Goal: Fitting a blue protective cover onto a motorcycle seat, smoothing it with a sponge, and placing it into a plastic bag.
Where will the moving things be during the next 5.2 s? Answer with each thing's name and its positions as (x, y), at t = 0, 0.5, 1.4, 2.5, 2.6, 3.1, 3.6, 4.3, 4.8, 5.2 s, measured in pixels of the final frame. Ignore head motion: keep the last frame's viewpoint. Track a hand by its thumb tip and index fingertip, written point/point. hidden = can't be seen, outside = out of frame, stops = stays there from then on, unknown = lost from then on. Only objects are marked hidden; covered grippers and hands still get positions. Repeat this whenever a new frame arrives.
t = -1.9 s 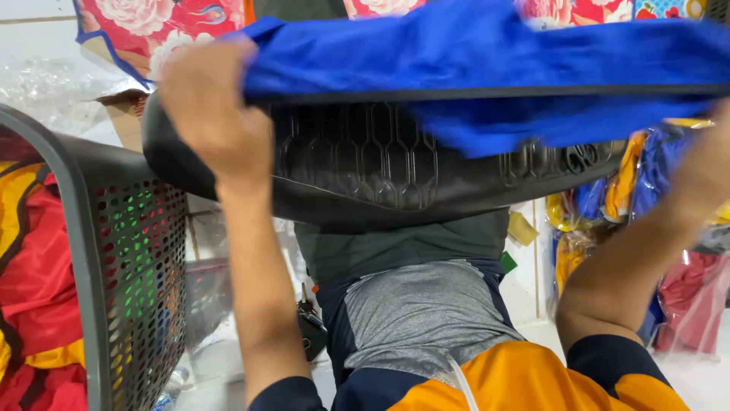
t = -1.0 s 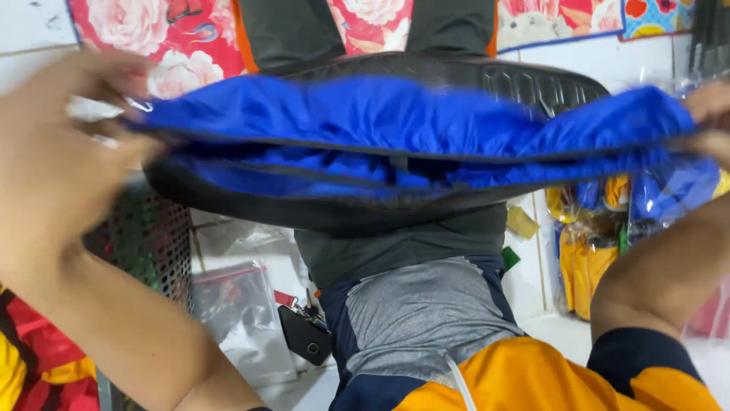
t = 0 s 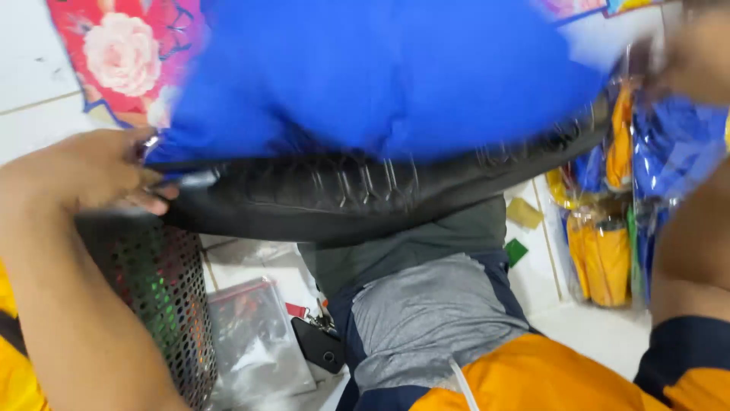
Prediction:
blue fabric seat cover: (376, 80) (336, 89) (350, 96) (350, 119) (350, 119) (346, 117) (345, 118) (354, 119) (358, 119) (359, 114)
black-handled scissors: (559, 135) (559, 135) (559, 135) (566, 119) (566, 123) (571, 138) (619, 209) (536, 186) stops
left hand: (149, 157)/(132, 155) (63, 112)/(59, 164) (185, 169)/(152, 134) (476, 186)/(491, 175) (506, 178)/(522, 165) (506, 168)/(524, 144) (502, 157)/(520, 139) (498, 151)/(529, 138) (510, 156)/(533, 143) (524, 165)/(545, 149)

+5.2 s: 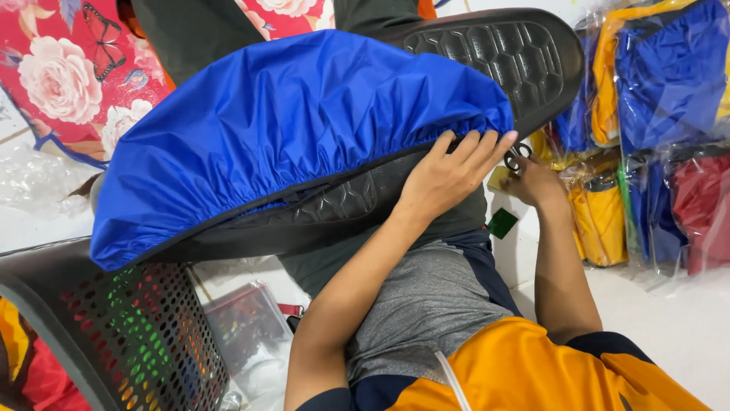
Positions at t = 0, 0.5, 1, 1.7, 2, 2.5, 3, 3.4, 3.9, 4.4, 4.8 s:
blue fabric seat cover: (297, 126) (291, 127) (285, 133) (283, 128) (285, 126) (291, 127) (285, 127) (281, 129) (286, 124) (273, 120) (273, 121)
yellow sponge: (500, 179) (511, 188) (499, 111) (505, 41) (432, 115) (428, 39) (418, 42) (415, 46) (424, 28) (462, 19) (426, 87)
left hand: (485, 153)/(506, 132) (482, 149)/(487, 135) (478, 157)/(484, 142) (473, 155)/(481, 143) (428, 149)/(436, 143) (429, 149)/(438, 144) (403, 153)/(417, 144) (408, 157)/(419, 149) (413, 161)/(426, 143) (421, 169)/(433, 142) (413, 161)/(423, 146)
right hand: (511, 183)/(513, 163) (511, 184)/(513, 177) (502, 113)/(508, 75) (500, 34)/(509, 4) (426, 110)/(412, 88) (437, 49)/(424, 42) (391, 56)/(410, 52) (398, 62)/(406, 58) (406, 31)/(410, 34) (435, 9)/(447, 17) (429, 85)/(407, 69)

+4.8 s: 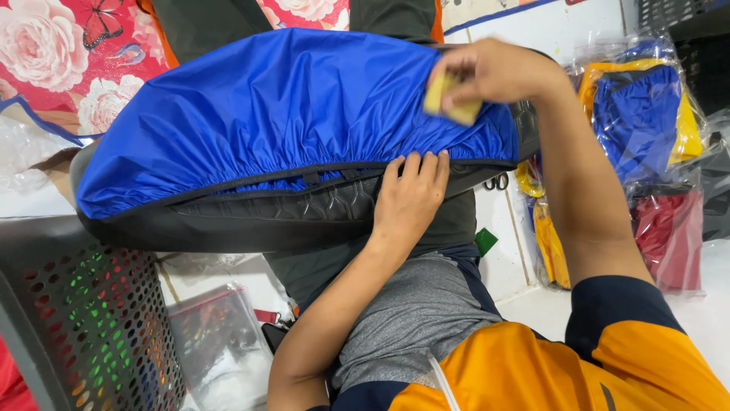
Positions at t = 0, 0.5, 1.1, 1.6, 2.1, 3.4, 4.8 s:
blue fabric seat cover: (299, 110) (297, 109) (301, 114) (313, 131) (306, 134) (335, 143) (330, 151)
yellow sponge: (452, 98) (500, 42) (497, 187) (518, 172) (410, 112) (401, 173) (418, 17)
left hand: (431, 166)/(442, 153) (415, 171)/(435, 158) (345, 179)/(362, 163) (376, 188)/(388, 180) (370, 196)/(380, 173) (392, 213)/(397, 197) (375, 207)/(384, 196)
right hand: (452, 98)/(432, 80) (491, 46)/(492, 14) (495, 191)/(473, 163) (518, 173)/(498, 148) (412, 118)/(396, 102) (398, 178)/(388, 155) (416, 18)/(426, 4)

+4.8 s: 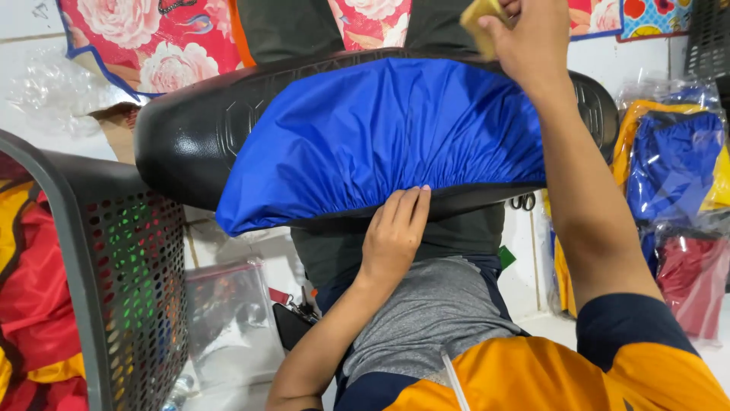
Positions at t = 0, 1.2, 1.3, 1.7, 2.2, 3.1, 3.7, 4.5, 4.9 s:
blue fabric seat cover: (382, 135) (402, 146) (406, 110) (399, 134) (399, 130) (400, 119) (414, 119) (421, 118) (414, 129)
yellow sponge: (484, 23) (379, 121) (366, 175) (374, 57) (376, 29) (293, 192) (263, 203) (276, 193) (615, 109)
left hand: (415, 196)/(426, 186) (387, 215)/(400, 196) (379, 211)/(389, 193) (371, 208)/(385, 195) (370, 210)/(376, 196) (310, 207)/(317, 201) (246, 212)/(217, 195) (233, 203)/(218, 198) (229, 208)/(212, 200)
right hand: (482, 24)/(495, 12) (387, 121)/(384, 96) (364, 172)/(354, 152) (384, 64)/(390, 51) (378, 32)/(388, 23) (289, 187)/(282, 171) (257, 203)/(244, 182) (272, 178)/(262, 167) (617, 106)/(623, 85)

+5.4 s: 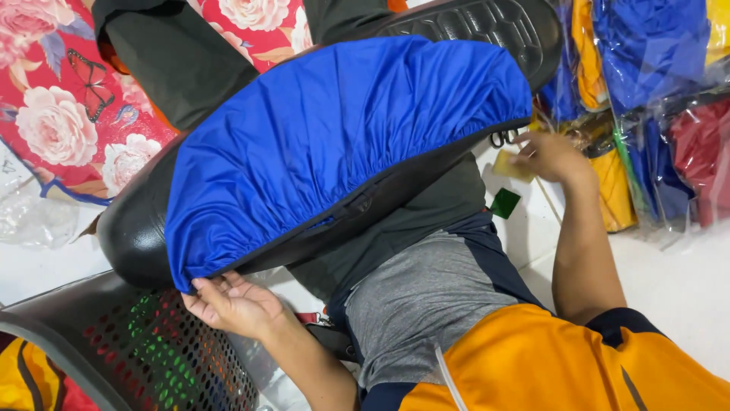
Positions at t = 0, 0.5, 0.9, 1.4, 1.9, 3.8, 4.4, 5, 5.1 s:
blue fabric seat cover: (348, 131) (347, 128) (357, 117) (383, 107) (410, 90) (362, 106) (313, 139) stops
yellow sponge: (513, 166) (501, 194) stops
left hand: (198, 280)/(183, 283) (196, 277)/(185, 281) (195, 269)/(179, 278) (214, 263)/(198, 271) (244, 239)/(231, 245) (278, 239)/(264, 243) (282, 238)/(269, 240) (281, 246)/(268, 242) (281, 246)/(267, 243)
right hand: (515, 155)/(519, 144) (520, 112)/(524, 129) (549, 77)/(557, 95) (585, 61)/(587, 69) (621, 45)/(618, 48) (437, 98)/(448, 119) (250, 256)/(262, 257) (255, 272)/(262, 265) (256, 272)/(263, 265)

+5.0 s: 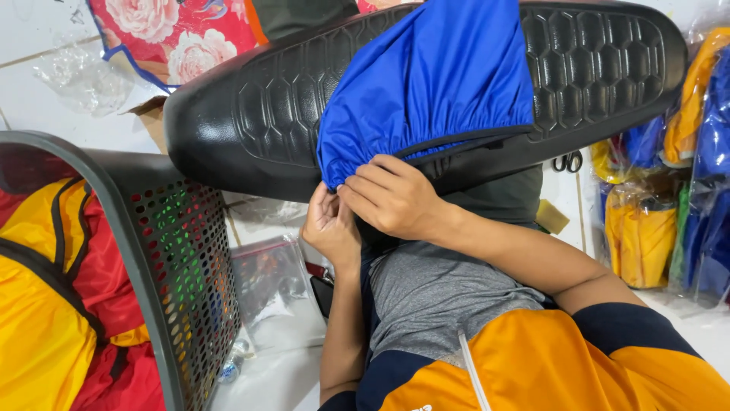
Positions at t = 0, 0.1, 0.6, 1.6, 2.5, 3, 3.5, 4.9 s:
blue fabric seat cover: (439, 86) (436, 86) (434, 77) (479, 49) (456, 61) (454, 46) (473, 54) (463, 98)
yellow sponge: (552, 216) (552, 216) (552, 216) (552, 216) (552, 216) (552, 216) (552, 216) (472, 63)
left hand: (341, 186)/(330, 178) (342, 186)/(331, 177) (342, 183)/(332, 179) (499, 132)/(509, 116) (503, 145)/(527, 124) (497, 110)/(453, 67) (497, 116)/(516, 103) (468, 167)/(482, 149)
right hand: (343, 192)/(343, 190) (342, 193)/(344, 191) (415, 190)/(398, 106) (620, 92)/(613, 45) (455, 44)/(444, 1) (452, 51)/(439, 12) (657, 19)/outside (476, 65)/(481, 54)

